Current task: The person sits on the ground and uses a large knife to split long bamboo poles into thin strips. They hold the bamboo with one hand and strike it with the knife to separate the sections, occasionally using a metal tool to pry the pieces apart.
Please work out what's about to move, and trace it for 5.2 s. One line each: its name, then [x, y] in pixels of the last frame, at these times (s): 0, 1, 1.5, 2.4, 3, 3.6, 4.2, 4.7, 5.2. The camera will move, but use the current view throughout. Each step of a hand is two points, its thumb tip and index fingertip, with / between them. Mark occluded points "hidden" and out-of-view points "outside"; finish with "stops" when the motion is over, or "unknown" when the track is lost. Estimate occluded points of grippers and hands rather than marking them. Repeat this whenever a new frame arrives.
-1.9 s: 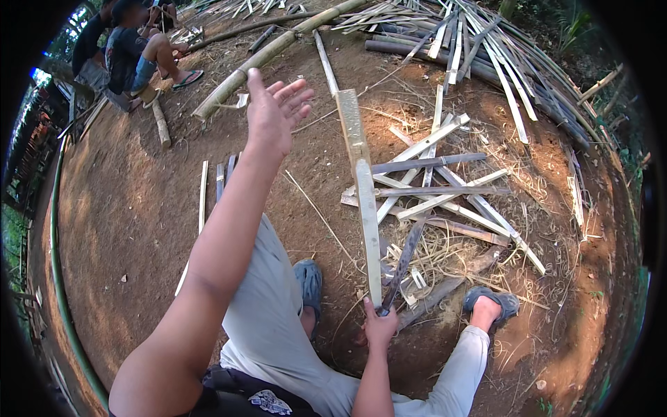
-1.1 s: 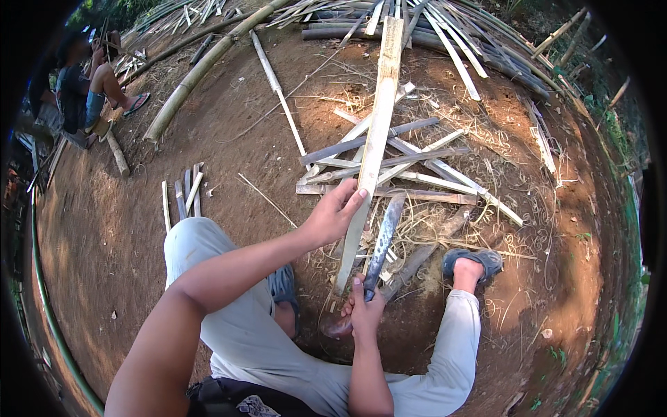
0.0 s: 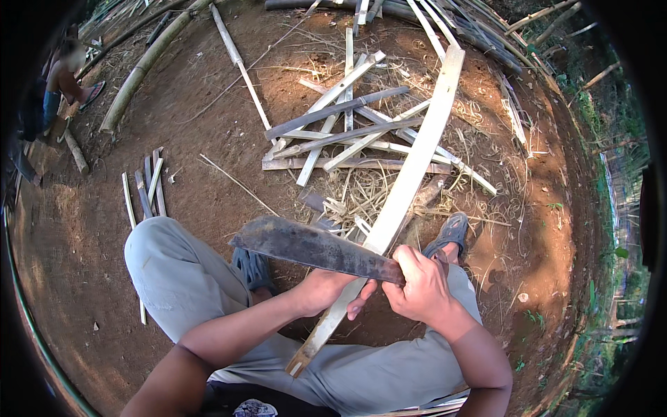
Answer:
flat bamboo strip: [396, 211] [374, 210] [381, 217] [376, 227] [385, 233] [332, 225] [331, 221] [331, 217] [322, 246]
machete with wooden handle: [339, 255] [352, 229] [384, 201] [418, 153] [475, 171] [339, 243] [308, 273] [331, 238] [306, 208]
left hand: [369, 265]/[373, 282] [355, 272]/[355, 280] [359, 270]/[361, 280] [357, 281]/[358, 292] [365, 274]/[365, 284] [324, 263]/[334, 270] [345, 278]/[335, 269] [345, 247]/[343, 251] [328, 206]/[324, 208]
right hand: [386, 278]/[398, 263] [406, 228]/[410, 226] [428, 213]/[427, 209] [446, 177]/[447, 176] [461, 180]/[465, 185] [376, 250]/[376, 245] [352, 250]/[355, 252] [377, 237]/[377, 233] [304, 265]/[322, 270]

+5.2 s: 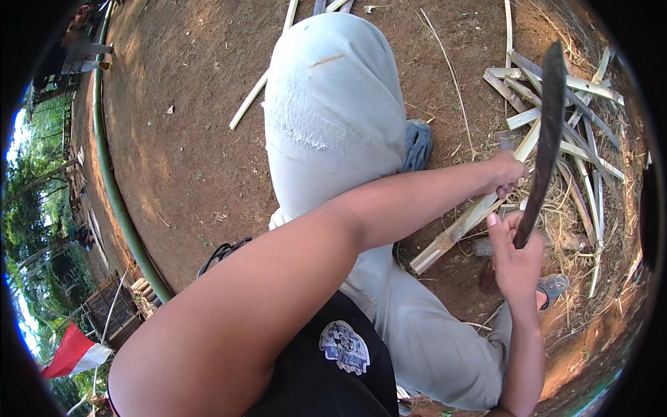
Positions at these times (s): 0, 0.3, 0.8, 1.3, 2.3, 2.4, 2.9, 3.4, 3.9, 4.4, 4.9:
flat bamboo strip: [490, 200] [533, 167] [521, 187] [548, 181] [561, 264] [565, 260] [562, 250] [561, 263] [570, 232] [597, 246] [631, 279]
machete with wooden handle: [542, 177] [471, 154] [376, 127] [611, 165] [510, 254] [490, 254] [537, 219] [569, 216] [612, 220] [644, 236] hidden
left hand: [528, 177]/[521, 173] [534, 192]/[526, 191] [497, 209]/[504, 213] [549, 201]/[545, 212] [523, 311]/[525, 301] [517, 307]/[521, 296] [513, 305]/[501, 298] [533, 294]/[510, 293] [559, 253]/[533, 266] [570, 263]/[541, 275] [617, 298]/[590, 310]
right hand: [492, 219]/[501, 241] [402, 251]/[409, 239] [367, 249]/[369, 238] [560, 184]/[549, 209] [523, 303]/[532, 301] [522, 294]/[525, 297] [565, 268]/[563, 267] [582, 257]/[580, 259] [600, 235]/[611, 238] [617, 229]/[611, 230] unknown

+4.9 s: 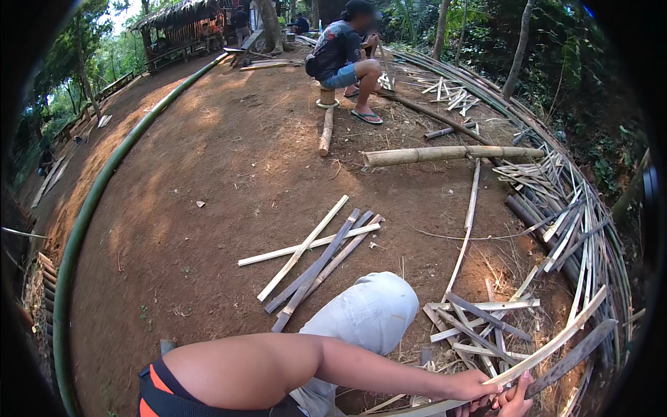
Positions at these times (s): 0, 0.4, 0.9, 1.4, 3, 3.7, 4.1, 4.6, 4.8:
flat bamboo strip: [511, 373] [509, 364] [498, 368] [488, 375] [486, 367] [488, 363] [488, 374] [494, 368] [496, 360]
machete with wooden handle: [558, 370] [529, 360] [477, 367] [514, 355] [520, 341] [533, 329] [528, 347] [603, 358] [549, 382]
left hand: [502, 385]/[485, 404] [493, 379]/[482, 395] [477, 389]/[478, 384] [473, 392]/[462, 397] [464, 397]/[450, 399] [463, 396]/[449, 400] [462, 395]/[445, 400] [470, 391]/[452, 400] [478, 372]/[465, 392]
right hand: [525, 375]/[517, 382] [506, 377]/[510, 374] [486, 384]/[492, 382] [508, 381]/[506, 383] [530, 366]/[527, 368] [538, 355]/[536, 358] [548, 354]/[546, 356] [577, 361]/[574, 367] [531, 383]/[528, 392]

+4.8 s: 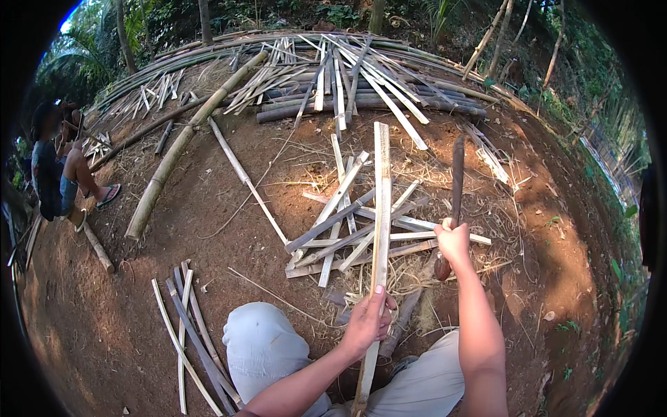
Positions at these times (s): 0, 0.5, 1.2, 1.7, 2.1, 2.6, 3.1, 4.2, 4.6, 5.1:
flat bamboo strip: [380, 259] [398, 273] [389, 254] [357, 212] [376, 222] [362, 238] [323, 238] [334, 285] [325, 281] [323, 283]
machete with wooden handle: [456, 198] [424, 197] [437, 199] [432, 192] [402, 205] [383, 213] [325, 268] [365, 254] [341, 253] [330, 262]
left hand: [379, 287]/[392, 306] [387, 285]/[400, 302] [366, 292]/[392, 317] [347, 274]/[371, 298] [368, 283]/[371, 289] [276, 159]/[285, 153] [226, 156]/[291, 152] [229, 230]/[260, 222] [230, 227]/[234, 222] [228, 235]/[229, 229]
right hand: [440, 217]/[448, 225] [412, 223]/[414, 235] [404, 232]/[403, 238] [413, 221]/[409, 235] [370, 255]/[373, 244] [362, 255]/[362, 238] [334, 285]/[330, 256] [375, 320]/[345, 320] [352, 331]/[345, 326] [348, 319]/[352, 317]

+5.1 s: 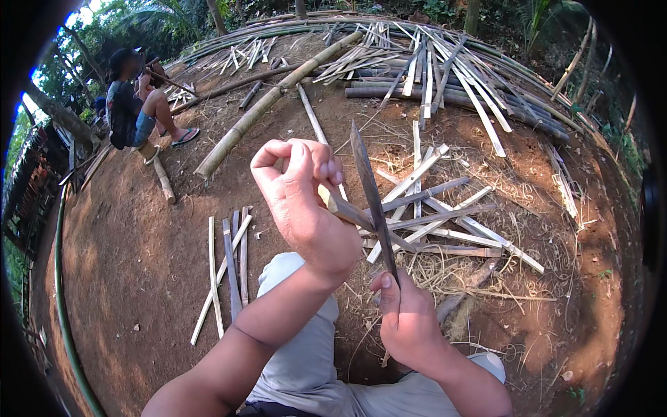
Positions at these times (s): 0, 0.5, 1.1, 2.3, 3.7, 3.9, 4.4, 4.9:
flat bamboo strip: [363, 220] [375, 212] [384, 218] [389, 214] [394, 212] [401, 218] [405, 225] [417, 225]
machete with wooden handle: [379, 221] [390, 212] [418, 204] [452, 216] [418, 231] [429, 218] [457, 209] [417, 232]
left hand: [288, 149]/[291, 146] [354, 161]/[337, 195] [364, 167]/[360, 195] [383, 172]/[381, 200] [374, 180]/[373, 201] [373, 184]/[370, 202] [368, 195]/[367, 207] [378, 188]/[376, 207]
right hand: [379, 282]/[384, 285] [393, 277]/[394, 281] [397, 292]/[396, 287] [406, 287]/[402, 291] [407, 276]/[402, 289] [407, 280]/[402, 294] [407, 288]/[400, 297] [404, 276]/[397, 296]

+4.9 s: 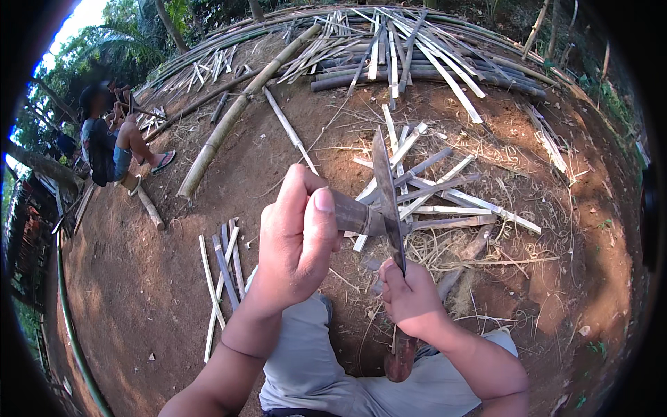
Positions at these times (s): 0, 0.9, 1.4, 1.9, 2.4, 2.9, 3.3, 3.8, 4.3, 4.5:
flat bamboo strip: [373, 221] [369, 229] [365, 227] [368, 231] [373, 233] [361, 229] [358, 224] [363, 231] stops
machete with wooden handle: [392, 221] [368, 224] [364, 226] [328, 231] [334, 229] [317, 246] [331, 238] [330, 244] [343, 238] [371, 222]
left hand: [321, 192]/[329, 209] [318, 199]/[324, 212] [300, 198]/[310, 221] [301, 194]/[315, 219] [304, 196]/[316, 220] [284, 197]/[299, 220] [277, 181]/[296, 187] [276, 194]/[303, 202] [269, 195]/[299, 203] [267, 195]/[300, 203]
right hand: [385, 268]/[382, 289] [372, 282]/[374, 291] [363, 290]/[365, 302] [352, 303]/[356, 303] [357, 296]/[359, 298] [357, 287]/[359, 304] [358, 287]/[360, 296] [352, 292]/[354, 298] [351, 281]/[357, 291] [353, 272]/[363, 288]

